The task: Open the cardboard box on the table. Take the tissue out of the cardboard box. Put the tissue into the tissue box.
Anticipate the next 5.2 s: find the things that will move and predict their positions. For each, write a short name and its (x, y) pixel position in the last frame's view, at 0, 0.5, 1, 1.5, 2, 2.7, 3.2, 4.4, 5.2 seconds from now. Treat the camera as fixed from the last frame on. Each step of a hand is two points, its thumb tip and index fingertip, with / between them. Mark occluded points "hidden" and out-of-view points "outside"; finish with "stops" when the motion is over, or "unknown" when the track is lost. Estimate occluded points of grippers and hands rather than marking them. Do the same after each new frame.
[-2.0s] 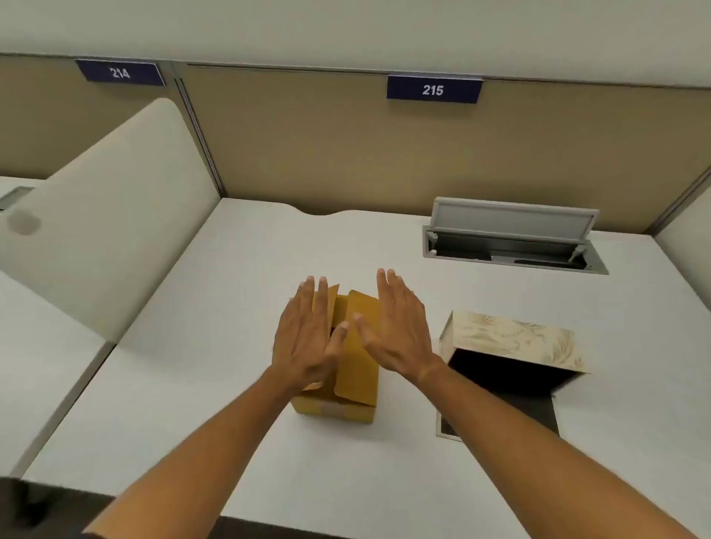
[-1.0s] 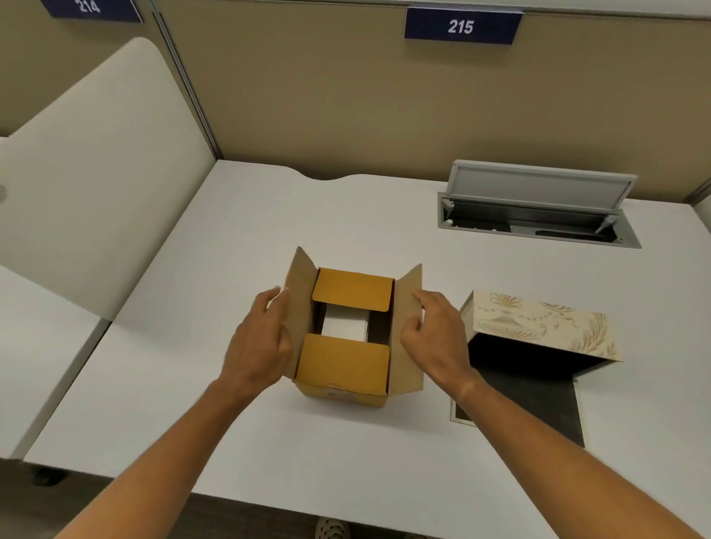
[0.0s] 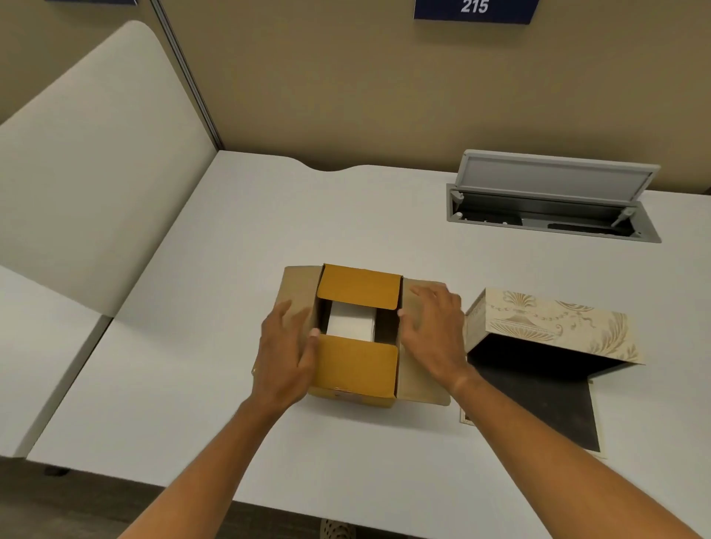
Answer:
yellow-brown cardboard box: (354, 337) (355, 333) (353, 340) (354, 338) (354, 342) (357, 342) (361, 342) (337, 339) (337, 339)
stack of white tissues: (351, 325) (351, 325) (351, 325) (351, 325) (347, 332) (349, 333) (350, 331) (525, 311) outside
left hand: (313, 328)/(307, 307) (328, 356)/(331, 365) (337, 443)/(336, 388) (341, 422)/(329, 376) (328, 334)/(307, 291) (326, 330)/(308, 292) (318, 321)/(311, 296) (406, 270)/(441, 300) (631, 369)/(571, 320)
right hand: (403, 312)/(410, 290) (387, 269)/(379, 268) (391, 272)/(385, 277) (386, 260)/(378, 253) (348, 300)/(374, 286) (339, 293)/(363, 301) (337, 300)/(352, 297) (547, 246)/(522, 228) outside

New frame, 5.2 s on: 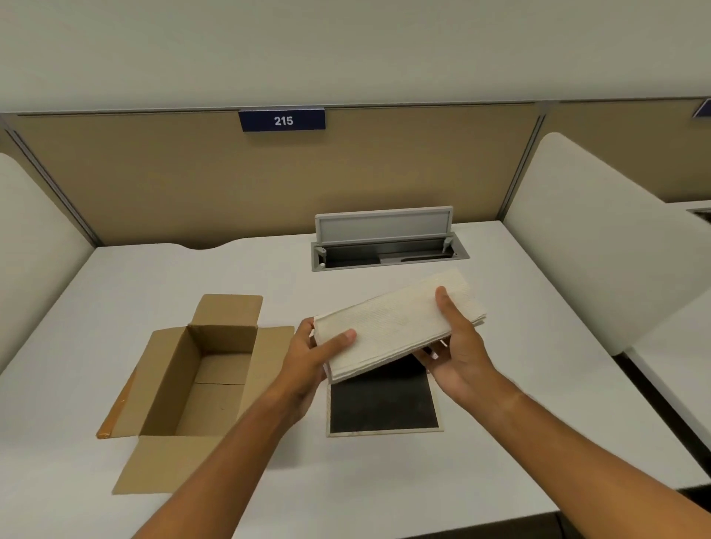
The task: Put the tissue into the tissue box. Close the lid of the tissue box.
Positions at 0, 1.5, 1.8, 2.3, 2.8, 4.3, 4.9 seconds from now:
stack of white tissues: (397, 326) (394, 391) (395, 388) (388, 380) (385, 378) (388, 373) (388, 373)
cream patterned tissue box: (381, 391) (381, 391) (381, 391) (381, 391) (381, 391) (383, 347) (383, 350)
left hand: (353, 335)/(338, 316) (349, 379)/(354, 382) (354, 377)/(351, 382) (346, 369)/(343, 373) (339, 372)/(338, 375) (323, 321)/(327, 324) (327, 330)/(324, 328)
right hand: (432, 295)/(435, 297) (429, 373)/(422, 377) (427, 381)/(421, 380) (416, 373)/(416, 375) (415, 367)/(421, 371) (435, 318)/(436, 328) (429, 326)/(431, 324)

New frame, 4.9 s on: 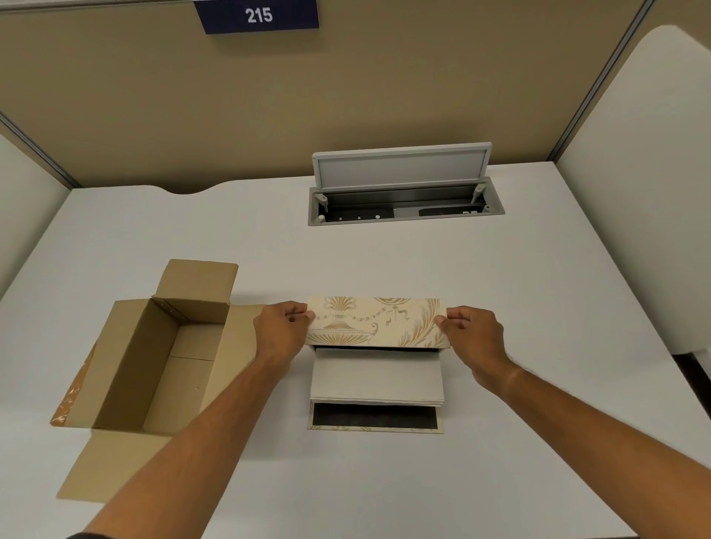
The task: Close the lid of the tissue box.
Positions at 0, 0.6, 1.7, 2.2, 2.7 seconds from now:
cream patterned tissue box: (377, 342) (376, 361) (377, 386) (377, 387) (382, 354)
left hand: (310, 313)/(308, 309) (304, 338)/(304, 335) (301, 427)/(308, 428) (301, 431)/(306, 429) (308, 398)/(315, 403)
right hand: (438, 317)/(440, 315) (443, 346)/(447, 348) (443, 434)/(451, 434) (448, 436)/(438, 411) (459, 396)/(436, 375)

